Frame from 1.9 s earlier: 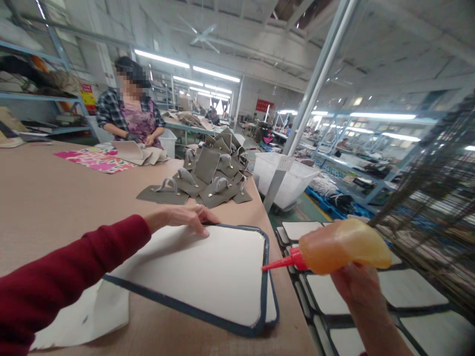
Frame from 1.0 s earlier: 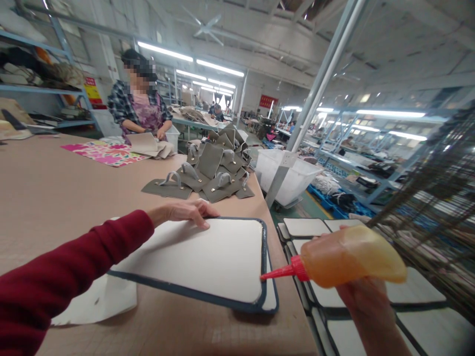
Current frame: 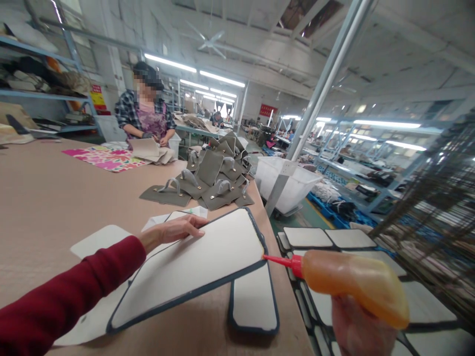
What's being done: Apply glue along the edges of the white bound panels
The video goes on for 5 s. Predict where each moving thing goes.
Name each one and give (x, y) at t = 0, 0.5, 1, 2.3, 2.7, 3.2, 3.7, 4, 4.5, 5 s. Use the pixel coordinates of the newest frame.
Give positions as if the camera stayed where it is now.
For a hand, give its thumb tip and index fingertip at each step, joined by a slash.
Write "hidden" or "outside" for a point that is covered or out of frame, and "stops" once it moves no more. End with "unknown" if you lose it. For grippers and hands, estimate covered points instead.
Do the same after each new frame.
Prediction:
glue squeeze bottle with red nozzle: (346, 279) (338, 274) (324, 270) (304, 272) (301, 276) (296, 286) (309, 262) (317, 241) (295, 267) (301, 263)
white panel with dark blue binding: (194, 265) (197, 270) (200, 268) (207, 269) (212, 263) (218, 249) (217, 245) (217, 255) (222, 243) (218, 238)
left hand: (205, 238)/(219, 231) (208, 240)/(219, 233) (211, 238)/(219, 234) (220, 230)/(222, 229) (222, 226)/(220, 225) (224, 219)/(221, 218) (224, 213)/(220, 211) (225, 216)/(223, 214) (226, 213)/(220, 210) (223, 208)/(217, 206)
right hand: (338, 285)/(361, 276) (328, 278)/(353, 270) (317, 275)/(342, 266) (297, 278)/(316, 265) (290, 282)/(308, 265) (290, 294)/(304, 274) (299, 270)/(310, 259) (309, 246)/(331, 237) (290, 275)/(306, 257) (294, 274)/(306, 260)

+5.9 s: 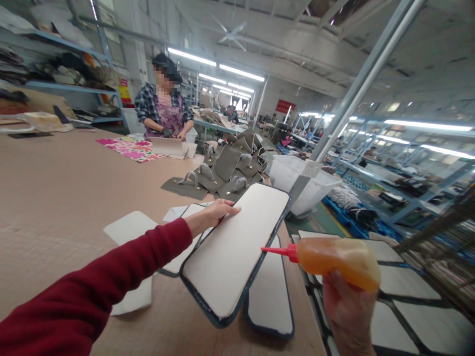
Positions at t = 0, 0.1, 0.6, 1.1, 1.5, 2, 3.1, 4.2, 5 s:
glue squeeze bottle with red nozzle: (332, 259) (330, 263) (302, 290) (369, 233) (361, 242) (334, 262) (278, 267) (326, 259) hidden
white panel with dark blue binding: (237, 247) (237, 246) (235, 240) (228, 253) (232, 251) (229, 252) (226, 253) (234, 255) outside
left hand: (247, 212)/(241, 210) (247, 212)/(240, 209) (242, 208)/(236, 206) (237, 219)/(241, 212) (240, 219)/(243, 212) (238, 217)/(241, 211) (227, 227)/(244, 214) (239, 230)/(254, 219) outside
right hand: (329, 264)/(344, 255) (327, 269)/(341, 259) (310, 296)/(318, 273) (365, 237)/(384, 234) (359, 248)/(378, 241) (334, 272)/(344, 259) (282, 269)/(299, 253) (320, 266)/(343, 259) unknown

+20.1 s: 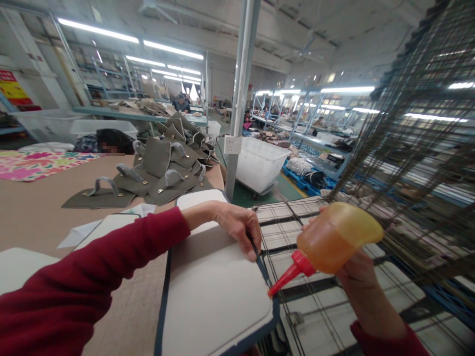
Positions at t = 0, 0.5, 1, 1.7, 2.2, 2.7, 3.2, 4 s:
glue squeeze bottle with red nozzle: (334, 239) (337, 240) (338, 232) (337, 230) (336, 233) (332, 240) (331, 243) (328, 247)
white panel with dark blue binding: (215, 282) (212, 276) (213, 262) (212, 254) (210, 257) (205, 255) (201, 252) (196, 243)
left hand: (256, 267)/(259, 267) (251, 256)/(253, 256) (248, 238)/(248, 238) (242, 221)/(235, 226) (236, 217)/(231, 223) (233, 215)/(227, 224) (228, 213)/(222, 221) (219, 204)/(217, 213)
right hand: (338, 237)/(325, 218) (341, 240)/(331, 215) (342, 238)/(340, 220) (338, 234)/(343, 222) (334, 238)/(341, 226) (332, 245)/(336, 234) unknown

